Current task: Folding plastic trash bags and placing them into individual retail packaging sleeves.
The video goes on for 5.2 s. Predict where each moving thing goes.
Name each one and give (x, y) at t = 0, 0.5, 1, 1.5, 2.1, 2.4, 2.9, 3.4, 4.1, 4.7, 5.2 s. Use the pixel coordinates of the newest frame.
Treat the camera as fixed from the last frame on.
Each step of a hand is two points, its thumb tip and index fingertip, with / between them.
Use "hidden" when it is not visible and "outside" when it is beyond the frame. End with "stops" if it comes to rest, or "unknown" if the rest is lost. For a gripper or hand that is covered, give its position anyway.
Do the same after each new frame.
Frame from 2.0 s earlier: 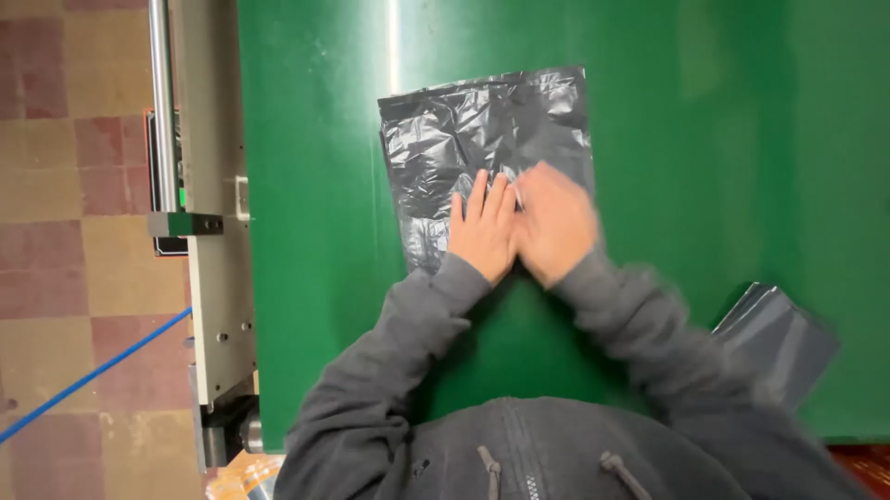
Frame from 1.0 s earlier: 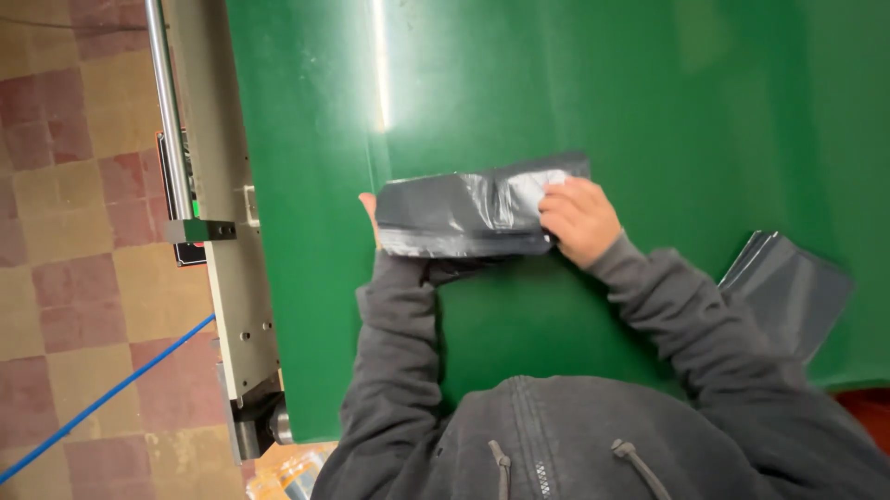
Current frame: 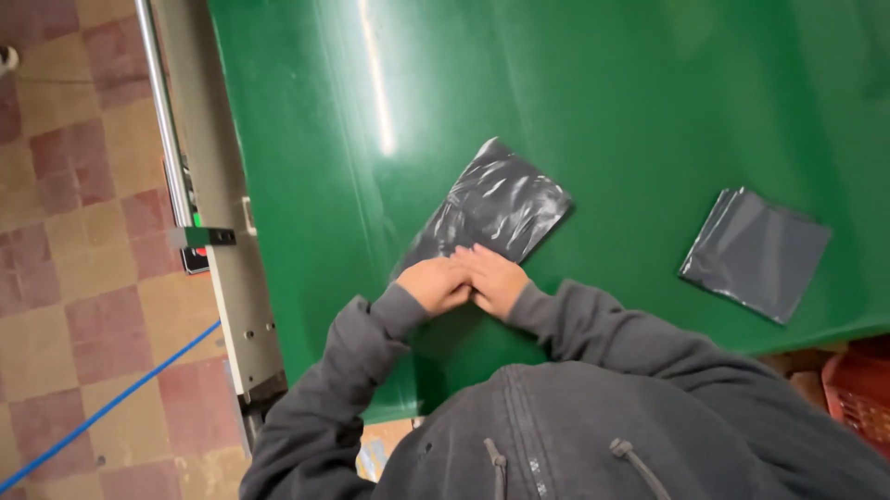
black plastic trash bag: (484, 222) (527, 245) (535, 267) (581, 239) (578, 289) (554, 324) (515, 304) (508, 302) (468, 341) (459, 327) (460, 358)
yellow printed packaging sleeve: hidden hidden hidden (295, 453) (270, 370) (416, 267) (422, 260) (423, 251) (417, 262) (437, 276) (456, 344)
left hand: (467, 292)/(468, 282) (489, 223)/(471, 229) (480, 267)/(474, 262) (334, 447)/(318, 450) (305, 387)/(306, 381) (452, 308)/(436, 295) (455, 280)/(447, 276) (461, 286)/(447, 249) (455, 279)/(455, 274) (411, 317)/(400, 328) (412, 424)/(413, 422)
right hand: (467, 290)/(455, 269) (545, 259)/(540, 254) (523, 257)/(520, 245) (557, 239)/(552, 220) (574, 277)/(573, 261) (557, 302)/(553, 292) (532, 295)/(533, 285) (530, 294)/(532, 270) (467, 308)/(463, 293) (477, 297)/(490, 301) (483, 396)/(498, 391)

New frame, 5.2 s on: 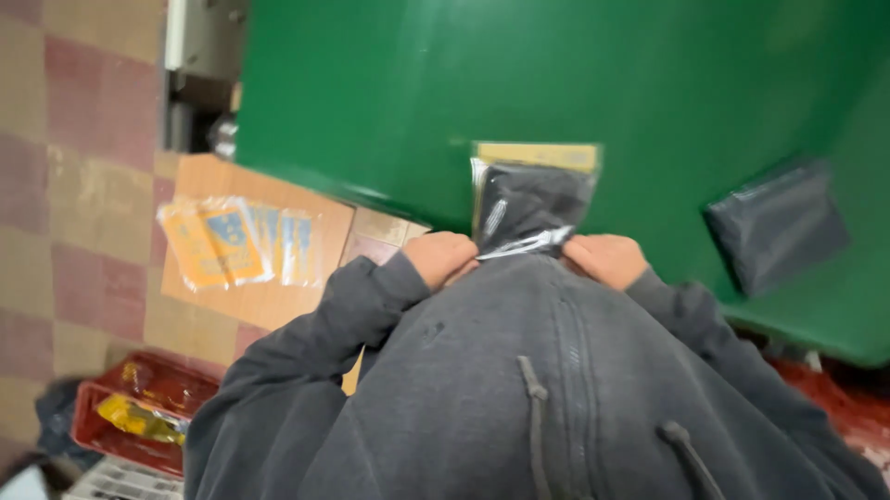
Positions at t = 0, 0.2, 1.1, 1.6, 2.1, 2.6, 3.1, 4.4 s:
black plastic trash bag: (531, 208) (530, 224) (464, 136) stops
black plastic trash bag: (776, 226) (776, 226) (776, 226) (776, 226) (776, 226) (807, 311) (796, 309) (721, 264)
yellow printed packaging sleeve: (534, 192) (523, 215) (464, 136) stops
yellow printed packaging sleeve: hidden hidden (262, 230) (256, 224) (265, 134) (578, 136) (605, 142) (625, 173)
left hand: (475, 262)/(469, 259) (465, 246)/(459, 241) (299, 235)/(290, 237) (292, 228)/(286, 232) (300, 162)/(300, 167) (573, 198)/(576, 183) (607, 188)/(609, 187) (616, 216)/(644, 215)
right hand: (562, 259)/(573, 258) (589, 231)/(608, 247) (672, 182)/(667, 162) unknown

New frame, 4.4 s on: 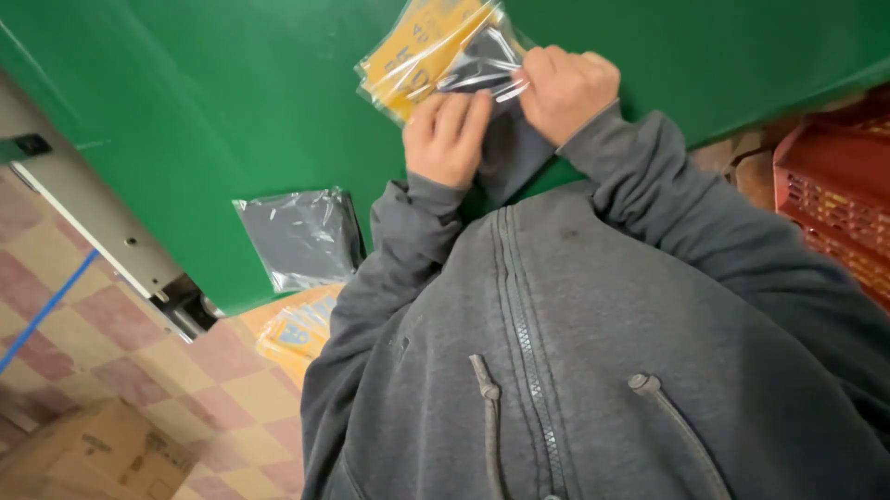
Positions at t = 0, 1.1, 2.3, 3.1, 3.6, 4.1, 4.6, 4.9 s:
black plastic trash bag: (503, 118) (478, 103) (320, 187) hidden hidden hidden hidden hidden
yellow printed packaging sleeve: (300, 239) (300, 239) (300, 239) outside outside stops
yellow printed packaging sleeve: (442, 62) (473, 80) (327, 183) hidden hidden hidden hidden hidden
yellow printed packaging sleeve: hidden (368, 37) (368, 37) (374, 106) (421, 171) hidden hidden hidden
left hand: (473, 110)/(486, 89) (434, 191)/(428, 192) (389, 219)/(389, 202) (335, 66)/(291, 39) (288, 128)/(286, 120) (375, 149)/(337, 122) (483, 164)/(465, 89) (492, 123)/(441, 42)
right hand: (523, 65)/(535, 69) (572, 115)/(601, 127) (402, 207)/(344, 194) outside outside (421, 154)/(390, 71) (540, 126)/(502, 37) (576, 38)/outside

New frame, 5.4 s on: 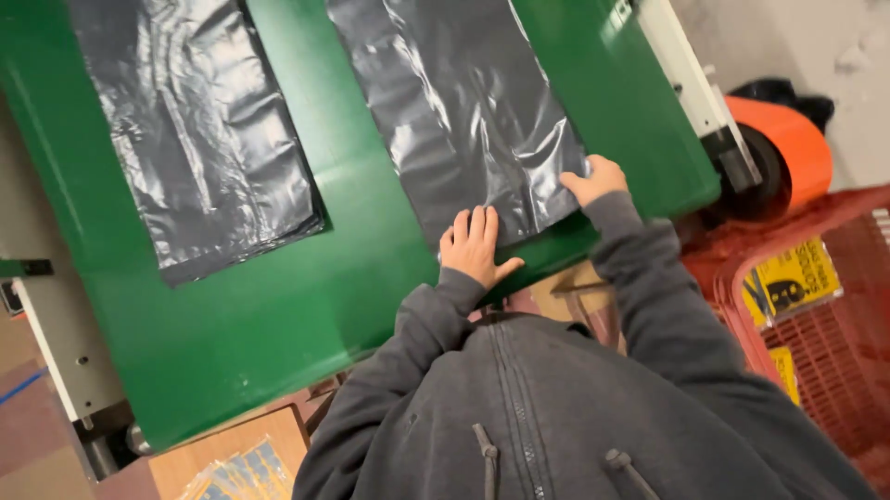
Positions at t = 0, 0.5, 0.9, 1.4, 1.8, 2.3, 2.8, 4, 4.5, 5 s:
black plastic trash bag: (459, 104) (471, 119) (457, 116) (459, 111) (484, 163) (517, 167) (505, 175) (471, 161) stops
black plastic trash bag: (195, 125) (195, 125) (195, 125) (195, 125) (195, 125) (195, 125) (195, 125) (151, 128) (148, 269) (247, 223)
left hand: (518, 261)/(490, 210) (428, 201)/(418, 195) (367, 66)/(357, 76) (461, 115)/(465, 98) (366, 194)/(394, 178) (485, 189)/(463, 153) (469, 250)/(450, 209) (324, 247)/(272, 197) (298, 353)/(291, 336) (177, 188)/(178, 183)
right hand: (562, 181)/(583, 173) (604, 169)/(591, 139) (497, 32)/(509, 25) (482, 35)/(484, 17) (555, 162)/(541, 156) (515, 190)/(529, 175) (518, 163)/(539, 109) (336, 185)/(329, 165) (353, 310)/(333, 323) (340, 140)/(353, 125)

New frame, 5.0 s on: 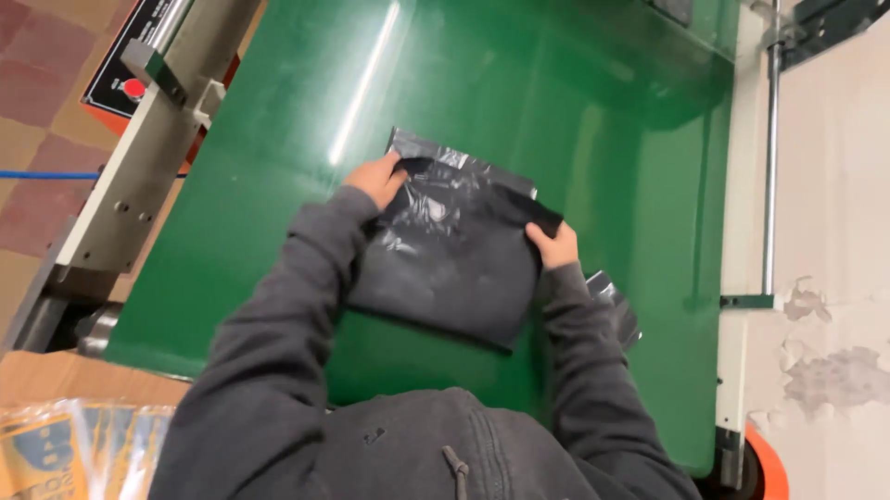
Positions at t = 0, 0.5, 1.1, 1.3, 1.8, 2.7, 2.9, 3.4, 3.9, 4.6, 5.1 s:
black plastic trash bag: (452, 247) (456, 232) (444, 246) (442, 247) (442, 245) (468, 296) (468, 308) (454, 325) (487, 298) (502, 334) (479, 365)
yellow printed packaging sleeve: hidden hidden hidden hidden hidden hidden hidden hidden (82, 444) (149, 327) (398, 282)
left hand: (403, 176)/(397, 169) (440, 175)/(426, 166) (387, 197)/(385, 198) (390, 238)/(369, 205) (453, 243)/(451, 208) (436, 260)/(448, 286) (444, 286)/(428, 281) (406, 329)/(398, 314) (131, 444)/(105, 450) (171, 356)/(175, 352) (425, 317)/(415, 305)
right hand: (521, 229)/(533, 225) (508, 208)/(522, 196) (508, 289)/(494, 277) (507, 280)/(497, 270) (455, 262)/(466, 222) (488, 333)/(486, 329) (497, 324)/(494, 323) (478, 304)/(479, 294) (496, 295)/(497, 287) (514, 329)/(513, 314) (508, 358)/(508, 346)

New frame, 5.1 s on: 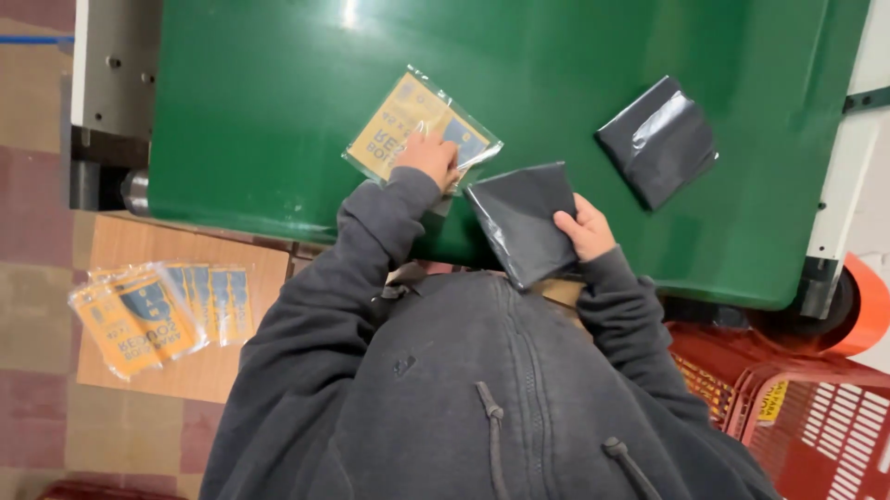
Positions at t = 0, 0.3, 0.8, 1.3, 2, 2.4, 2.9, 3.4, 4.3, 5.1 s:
black plastic trash bag: (658, 143) (658, 143) (658, 143) (658, 143) (658, 143) (666, 167) (675, 191) (682, 211) (546, 261) (482, 253)
black plastic trash bag: (526, 222) (518, 206) (453, 218) (458, 207) (459, 254) (348, 259) (311, 277) stops
yellow printed packaging sleeve: (421, 136) (425, 136) (424, 117) (433, 148) (458, 239) (348, 259) (311, 277) stops
yellow printed packaging sleeve: hidden hidden hidden hidden hidden hidden (153, 341) (99, 304) (463, 158) (467, 157)
left hand: (459, 177)/(445, 164) (464, 168)/(453, 161) (461, 156)/(467, 150) (483, 186)/(480, 182) (426, 307)/(422, 301) (265, 305)/(247, 306) (202, 342)/(184, 343) (120, 315)/(123, 310) (489, 203)/(480, 195) (500, 200)/(499, 195)
right hand: (559, 213)/(559, 199) (548, 205)/(549, 194) (477, 206)/(469, 172) (480, 172)/(500, 183) (508, 307)/(513, 290) (453, 203)/(466, 215) (579, 178)/(568, 162) (708, 206)/(716, 203) (563, 275)/(569, 264) (492, 267)/(505, 231)

